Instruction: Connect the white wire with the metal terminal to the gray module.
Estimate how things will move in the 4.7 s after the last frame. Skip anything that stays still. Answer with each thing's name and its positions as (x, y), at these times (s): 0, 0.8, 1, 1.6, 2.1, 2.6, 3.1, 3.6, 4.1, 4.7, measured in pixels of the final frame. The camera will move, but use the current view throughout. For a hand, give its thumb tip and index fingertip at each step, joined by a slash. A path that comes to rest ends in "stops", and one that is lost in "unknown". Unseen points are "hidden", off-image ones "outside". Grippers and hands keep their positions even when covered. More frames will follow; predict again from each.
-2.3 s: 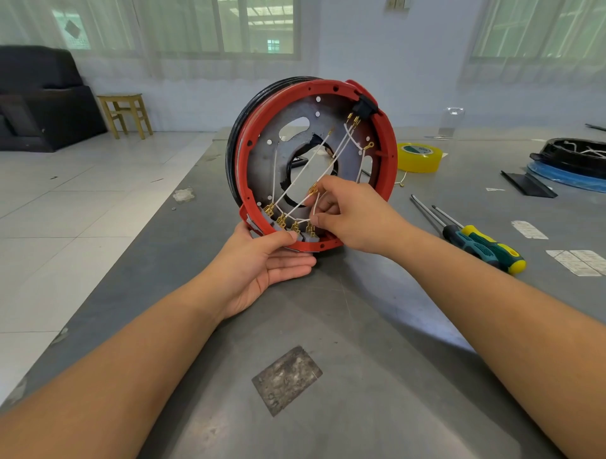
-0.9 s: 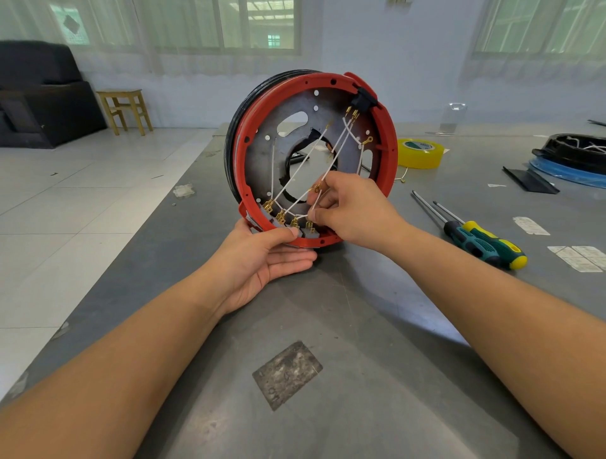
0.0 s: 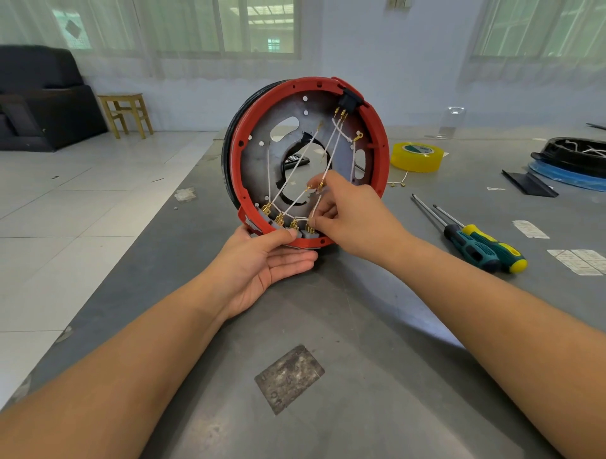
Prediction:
red and black round appliance housing: (306, 163) (298, 162) (298, 162) (297, 163) (302, 163) (296, 161) (290, 161) (286, 161) (309, 184) (302, 220)
left hand: (298, 236)/(294, 236) (294, 235)/(298, 233) (295, 236)/(299, 233) (295, 234)/(303, 226) (298, 230)/(304, 220) (297, 234)/(304, 231) (293, 234)/(298, 233) (283, 218)/(296, 229) (278, 206)/(227, 188) (287, 244)/(270, 236)
right hand: (312, 218)/(309, 191) (316, 229)/(302, 213) (313, 228)/(301, 215) (294, 235)/(282, 209) (292, 229)/(278, 194) (310, 227)/(303, 198) (312, 241)/(301, 213) (307, 234)/(315, 218) (330, 228)/(340, 220) (338, 238)/(338, 232)

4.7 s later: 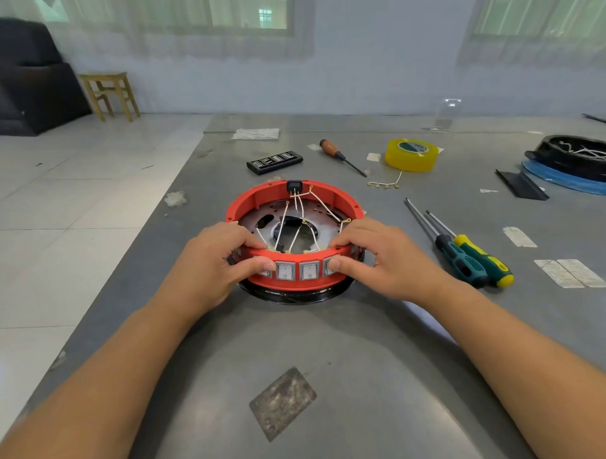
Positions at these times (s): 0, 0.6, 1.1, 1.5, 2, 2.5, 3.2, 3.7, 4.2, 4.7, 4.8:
red and black round appliance housing: (294, 238) (296, 239) (295, 238) (284, 236) (280, 223) (277, 222) (270, 231) stops
white wire with brass terminals: (388, 184) (388, 184) (388, 184) (388, 184) (395, 180) (383, 185) (366, 262) (357, 267) (346, 253) (339, 251) (341, 256)
left hand: (279, 265)/(262, 253) (292, 265)/(261, 260) (271, 264)/(264, 250) (298, 260)/(297, 246) (297, 247)/(297, 234) (293, 245)/(291, 234) (285, 250)/(281, 236) (285, 250)/(282, 235) (313, 260)/(307, 250) (309, 257)/(306, 267) (313, 259)/(310, 269)
right hand: (330, 259)/(331, 249) (311, 263)/(337, 257) (331, 254)/(328, 247) (337, 237)/(334, 213) (366, 201)/(368, 191) (356, 197)/(360, 198) (367, 253)/(369, 246) (357, 258)/(365, 263) (352, 247)/(360, 248) (346, 250)/(340, 249) (346, 249)/(344, 256)

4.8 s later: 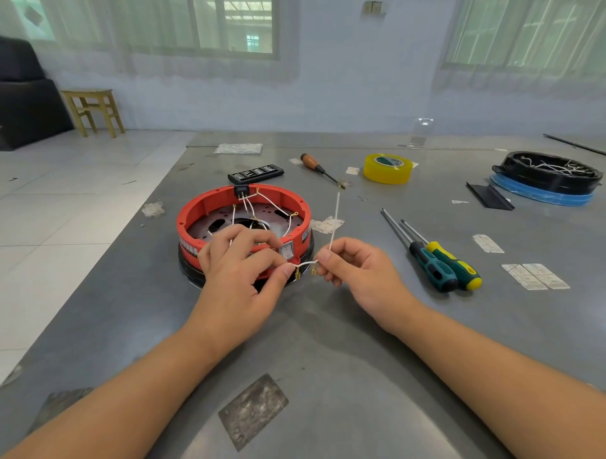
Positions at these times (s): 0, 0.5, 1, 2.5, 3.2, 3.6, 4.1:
red and black round appliance housing: (245, 237) (245, 237) (245, 237) (245, 237) (245, 240) (247, 239) (259, 248)
white wire with brass terminals: (315, 261) (308, 261) (306, 258) (307, 261) (323, 247) (326, 242) (324, 235)
left hand: (287, 264)/(285, 274) (293, 267)/(291, 275) (282, 258)/(282, 269) (288, 265)/(286, 264) (244, 262)/(251, 244) (271, 257)/(268, 240) (279, 266)/(279, 250)
right hand: (321, 254)/(318, 261) (315, 254)/(308, 257) (310, 263)/(308, 268) (312, 261)/(310, 265) (321, 253)/(321, 252) (322, 246)/(321, 248) (325, 240)/(324, 236)

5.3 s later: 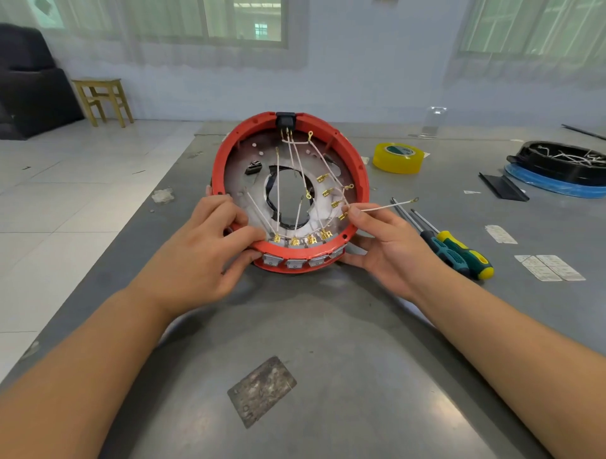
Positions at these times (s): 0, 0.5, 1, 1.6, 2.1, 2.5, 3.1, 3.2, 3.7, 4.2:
red and black round appliance housing: (290, 193) (310, 174) (264, 179) (254, 173) (267, 171) (273, 171) stops
white wire with brass terminals: (347, 203) (364, 189) (308, 196) (301, 195) (288, 200) (293, 192) (284, 206) (286, 209) (287, 213) (284, 217)
left hand: (255, 247)/(257, 233) (276, 227)/(220, 183) (268, 220)/(238, 209) (265, 227)/(222, 209) (270, 236)/(225, 204) (274, 240)/(227, 202) stops
right hand: (346, 215)/(340, 211) (362, 199)/(358, 194) (299, 200)/(303, 198) (300, 195)/(302, 195) (288, 207)/(296, 203) (292, 197)/(307, 185) (282, 211)/(303, 194) (285, 213)/(307, 196) (290, 215)/(309, 198) (285, 218)/(302, 202)

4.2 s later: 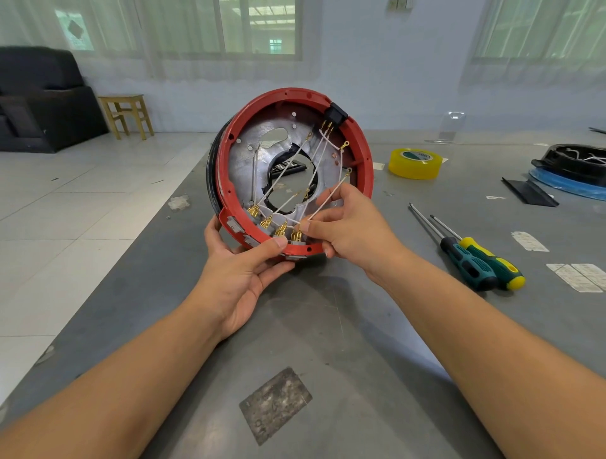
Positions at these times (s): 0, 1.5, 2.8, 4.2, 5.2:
red and black round appliance housing: (290, 174) (292, 178) (304, 178) stops
white wire with brass terminals: (299, 222) (296, 227) (290, 216) (287, 223) (293, 218)
right hand: (300, 223)/(317, 206) (297, 230)/(307, 214) (296, 217)/(296, 225) (290, 221)/(286, 228) (297, 222)/(298, 229)

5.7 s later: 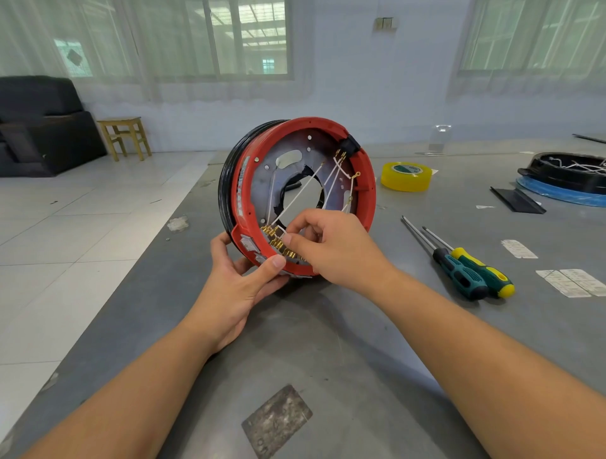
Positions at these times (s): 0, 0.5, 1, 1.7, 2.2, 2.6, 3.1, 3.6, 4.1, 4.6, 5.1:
left hand: (284, 261)/(251, 232) (289, 260)/(252, 232) (285, 263)/(252, 235) (290, 266)/(252, 235) (289, 265)/(252, 238) (291, 265)/(254, 236) (278, 247)/(257, 237) (274, 247)/(258, 227) (276, 249)/(257, 228) stops

